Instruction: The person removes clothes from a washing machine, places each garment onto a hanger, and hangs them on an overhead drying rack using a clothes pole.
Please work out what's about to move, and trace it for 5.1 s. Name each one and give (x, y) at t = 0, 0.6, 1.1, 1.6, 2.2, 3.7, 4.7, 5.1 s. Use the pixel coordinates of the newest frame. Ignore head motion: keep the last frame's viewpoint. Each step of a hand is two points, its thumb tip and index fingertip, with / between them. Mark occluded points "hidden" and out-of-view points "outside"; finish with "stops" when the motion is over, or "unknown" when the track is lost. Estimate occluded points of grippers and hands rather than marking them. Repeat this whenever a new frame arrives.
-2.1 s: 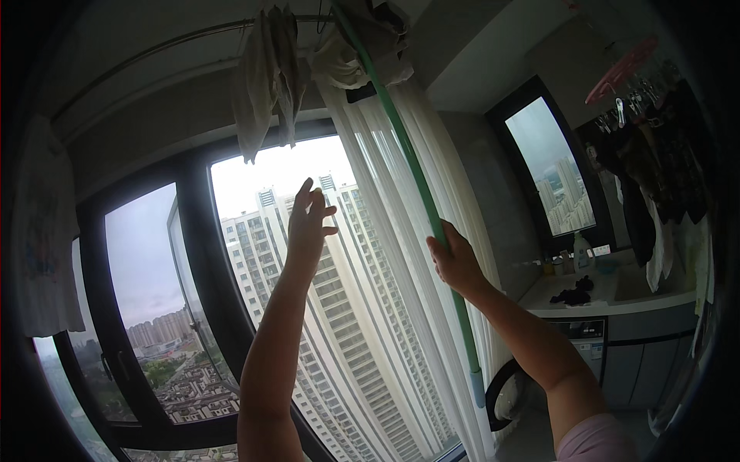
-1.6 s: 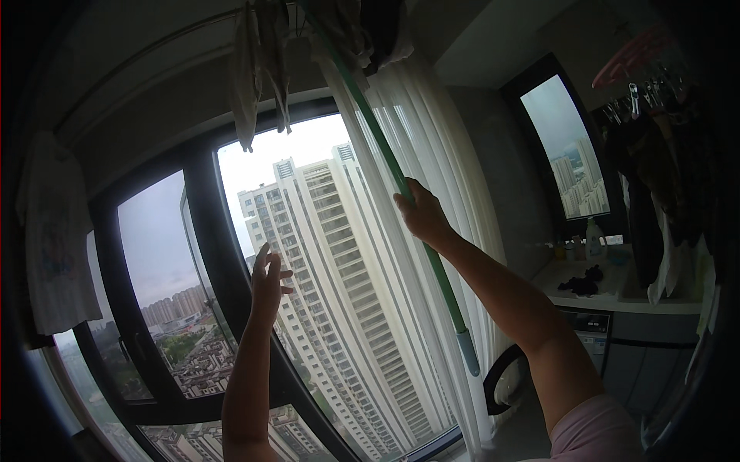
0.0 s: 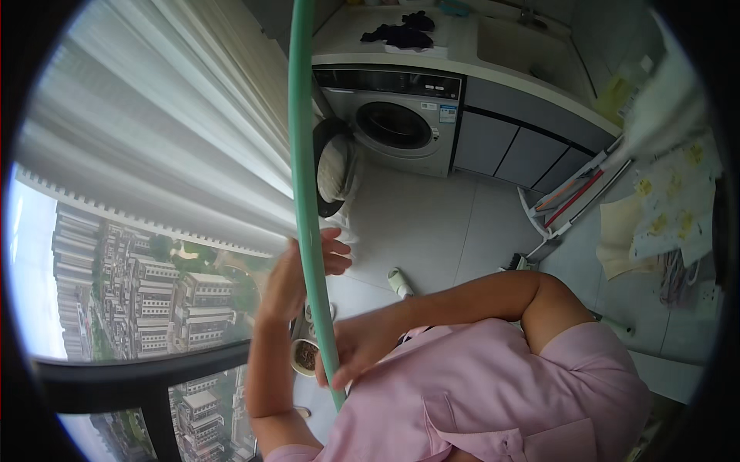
green clothes pole: (304, 185) (305, 107) (266, 24) (286, 41) (287, 70) (324, 67) (374, 76) (316, 85)
black underwear: hidden hidden hidden hidden (381, 121) (555, 176) (558, 245) (537, 250)
left hand: (305, 240)/(344, 237) (333, 122)/(340, 128) (301, 52)/(316, 55) (327, 69)/(339, 74) (336, 85)/(343, 91) (495, 157)/(492, 138) (541, 203)/(551, 215) (521, 257)/(521, 230)
right hand: (336, 384)/(332, 383) (312, 129)/(301, 136) (386, 125)/(387, 129) (391, 129)/(394, 132) (394, 113)/(392, 117) (610, 143)/(555, 122) (598, 219)/(589, 219) (593, 227)/(586, 210)

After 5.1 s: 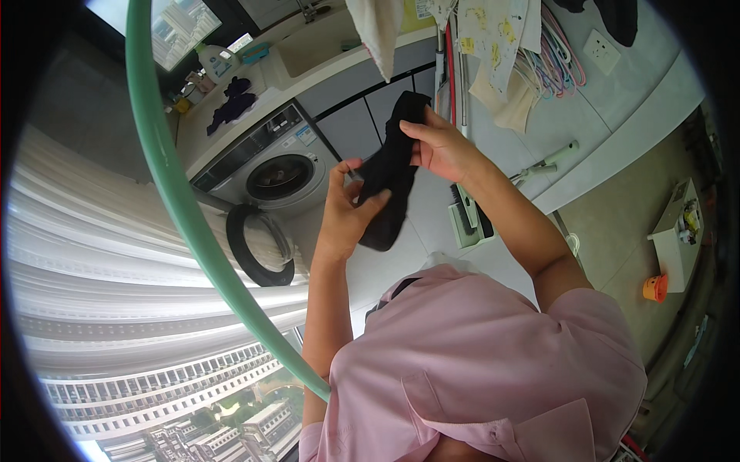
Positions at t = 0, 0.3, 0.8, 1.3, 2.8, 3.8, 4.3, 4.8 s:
green clothes pole: (179, 202) (172, 201) (183, 187) (145, 139) (262, 25) (235, 31) (250, 59) (222, 140)
black underwear: (391, 171) (381, 192) (348, 195) (412, 195) (479, 186) (467, 202) (448, 200) (430, 233)
white wire hanger: hidden hidden hidden hidden hidden (547, 38) (585, 148) (529, 164)
left hand: (381, 187)/(374, 170) (345, 173)/(359, 166) (323, 165)/(336, 156) (311, 162)/(319, 159) (462, 162)/(448, 169) (448, 180)/(431, 188) (434, 198)/(416, 192) (419, 270)/(392, 255)
right hand: (410, 118)/(402, 112) (408, 115)/(388, 131) (369, 170)/(362, 184) (366, 166)/(369, 161) outside (530, 29)/(528, 20) (598, 178)/(591, 162) (543, 134)/(533, 129)

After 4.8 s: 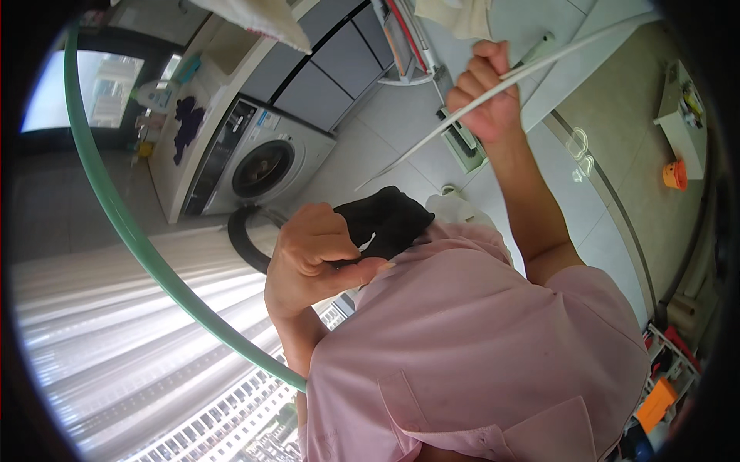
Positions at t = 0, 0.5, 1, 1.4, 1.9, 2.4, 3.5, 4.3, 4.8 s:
green clothes pole: (136, 240) (180, 290) (163, 307) (159, 300) (158, 298) (158, 285) (162, 270) (176, 291) (184, 302)
black underwear: (384, 222) (380, 261) (321, 285) (316, 287) (314, 274) (325, 247) (324, 237) (320, 239) (301, 249)
white wire hanger: (491, 92) (387, 124) (289, 152) (276, 160) (255, 210) (244, 185) (308, 187) (349, 176) (324, 208)
left hand: (383, 269)/(346, 263) (391, 306)/(355, 306) (327, 318)/(297, 319) (330, 320)/(302, 315) (319, 318)/(293, 311) (331, 303)/(309, 296) (303, 275)/(286, 264) (281, 267)/(259, 277) (270, 274)/(249, 276)
right hand: (499, 47)/(481, 46) (380, 64)/(380, 77) (326, 133)/(326, 159) (289, 117)/(287, 143) (293, 156)/(302, 180) (281, 106)/(279, 130) (320, 136)/(321, 150) (359, 132)/(364, 137) (332, 172)/(336, 176)

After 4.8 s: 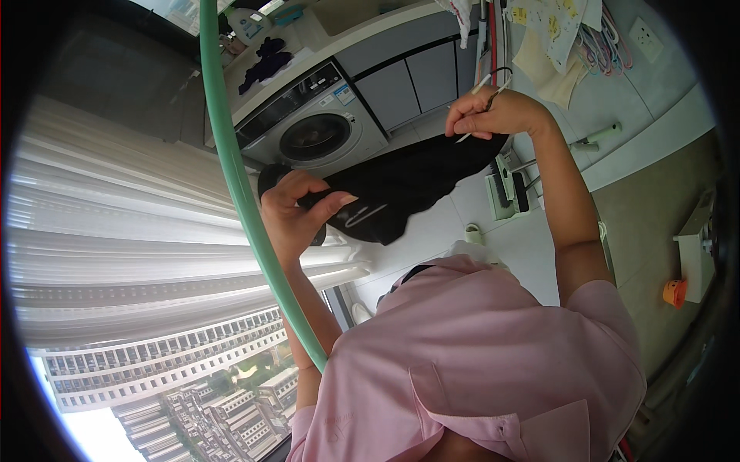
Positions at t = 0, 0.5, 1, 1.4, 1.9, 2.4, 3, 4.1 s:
green clothes pole: (237, 187) (245, 180) (221, 162) (227, 156) (218, 166) (230, 183) (180, 231) (266, 113)
black underwear: (399, 185) (403, 191) (421, 175) (387, 132) (405, 121) (380, 152) (317, 64) outside
white wire hanger: (428, 162) (412, 172) (409, 154) (375, 122) (377, 108) (364, 127) (293, 35) outside
left hand: (353, 197)/(328, 191) (362, 184)/(343, 171) (351, 191)/(332, 206) (327, 184)/(313, 204) (313, 184)/(312, 190) (297, 198)/(297, 196) (219, 310)/(226, 269) (310, 270)/(310, 239)
right hand: (454, 134)/(450, 141) (422, 149)/(421, 159) (448, 83)/(440, 87) (449, 63)/(447, 52) (502, 40)/(501, 36) (379, 81)/(376, 71) outside unknown

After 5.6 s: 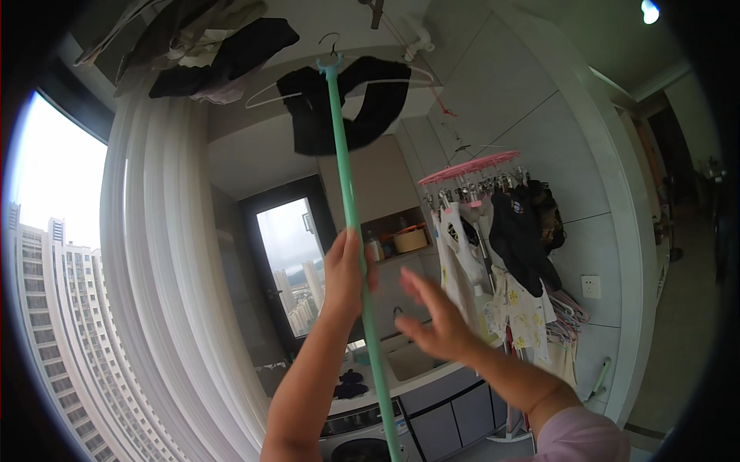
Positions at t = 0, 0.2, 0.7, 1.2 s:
green clothes pole: (358, 254) (391, 232) (465, 201) (473, 183)
black underwear: (338, 106) (357, 81) (411, 26) (387, 27)
white wire hanger: (338, 83) (356, 56) (410, 18) (384, 19)
left hand: (354, 232)/(369, 240) (382, 172)/(393, 179) (386, 193)/(378, 189) (336, 251)/(330, 244)
right hand: (400, 321)/(409, 272) (403, 375)/(420, 327) (459, 204)/(465, 178) (449, 145)/(449, 126)

